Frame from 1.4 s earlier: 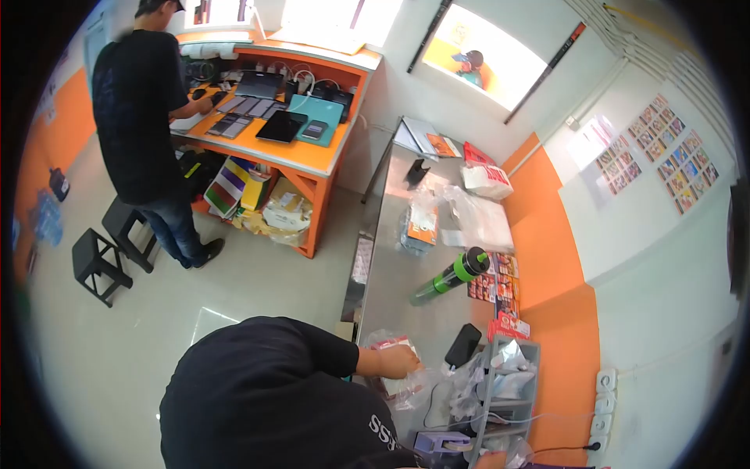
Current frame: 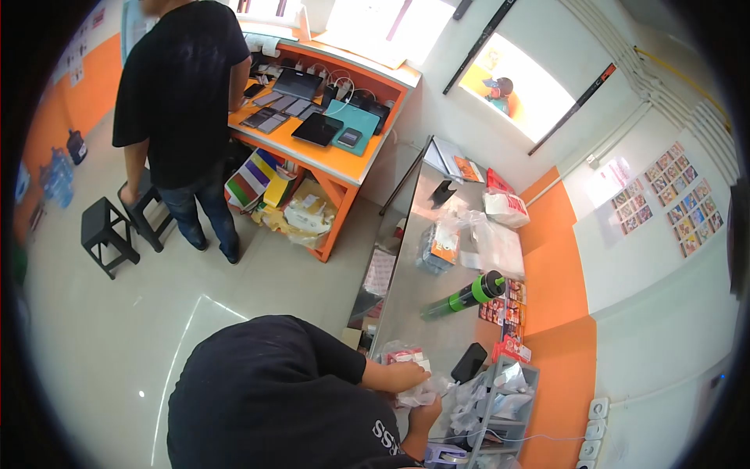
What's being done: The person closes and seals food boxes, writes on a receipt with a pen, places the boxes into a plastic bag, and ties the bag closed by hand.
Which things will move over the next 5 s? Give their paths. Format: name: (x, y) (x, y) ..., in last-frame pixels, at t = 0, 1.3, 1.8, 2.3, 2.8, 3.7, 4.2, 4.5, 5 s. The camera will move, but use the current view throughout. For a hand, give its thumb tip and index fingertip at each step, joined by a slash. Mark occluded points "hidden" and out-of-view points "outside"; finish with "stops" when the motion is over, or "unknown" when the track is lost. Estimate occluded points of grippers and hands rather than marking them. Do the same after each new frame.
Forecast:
clear plastic bag of red-and-white packets: (407, 375) (405, 381) (409, 378) (414, 372) (419, 377) (421, 377) (422, 378) (422, 378) (415, 374)
left hand: (409, 384)/(418, 377) (416, 380)/(418, 375) (413, 382)/(418, 375) (406, 374)/(416, 365) (422, 378)/(426, 375) (421, 378)/(425, 371) (423, 375)/(426, 372) (423, 377)/(427, 372) (406, 378)/(413, 376)
right hand: (416, 391)/(422, 390) (407, 388)/(408, 382) (422, 392)/(430, 388) (422, 388)/(425, 388) (424, 389)/(425, 391) (426, 391)/(428, 394) (427, 391)/(429, 395) (426, 390)/(428, 394) (433, 385)/(434, 384)

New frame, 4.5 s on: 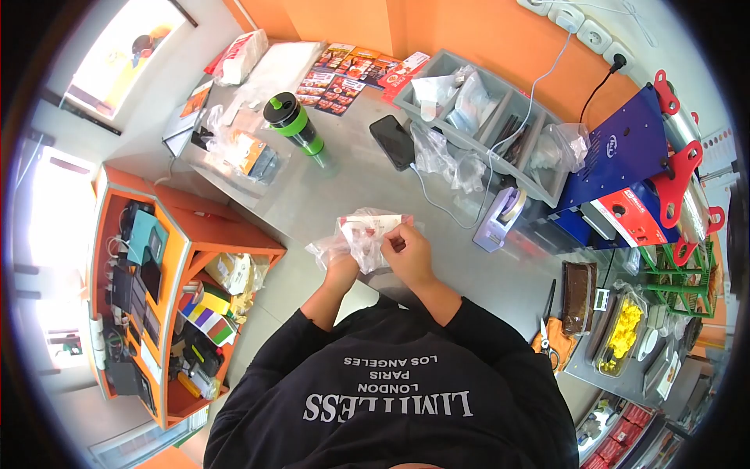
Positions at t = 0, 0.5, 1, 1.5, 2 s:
clear plastic bag of red-and-white packets: (366, 239) (363, 241) (370, 236) (357, 234) (299, 178)
left hand: (365, 237)/(363, 226) (370, 247)/(370, 238) (378, 243)/(374, 224) (322, 300)/(309, 280) (320, 410)/(319, 410)
right hand: (384, 239)/(389, 239) (380, 227)/(380, 225) (396, 246)/(393, 240) (367, 227)/(372, 218) (304, 162)/(312, 160)

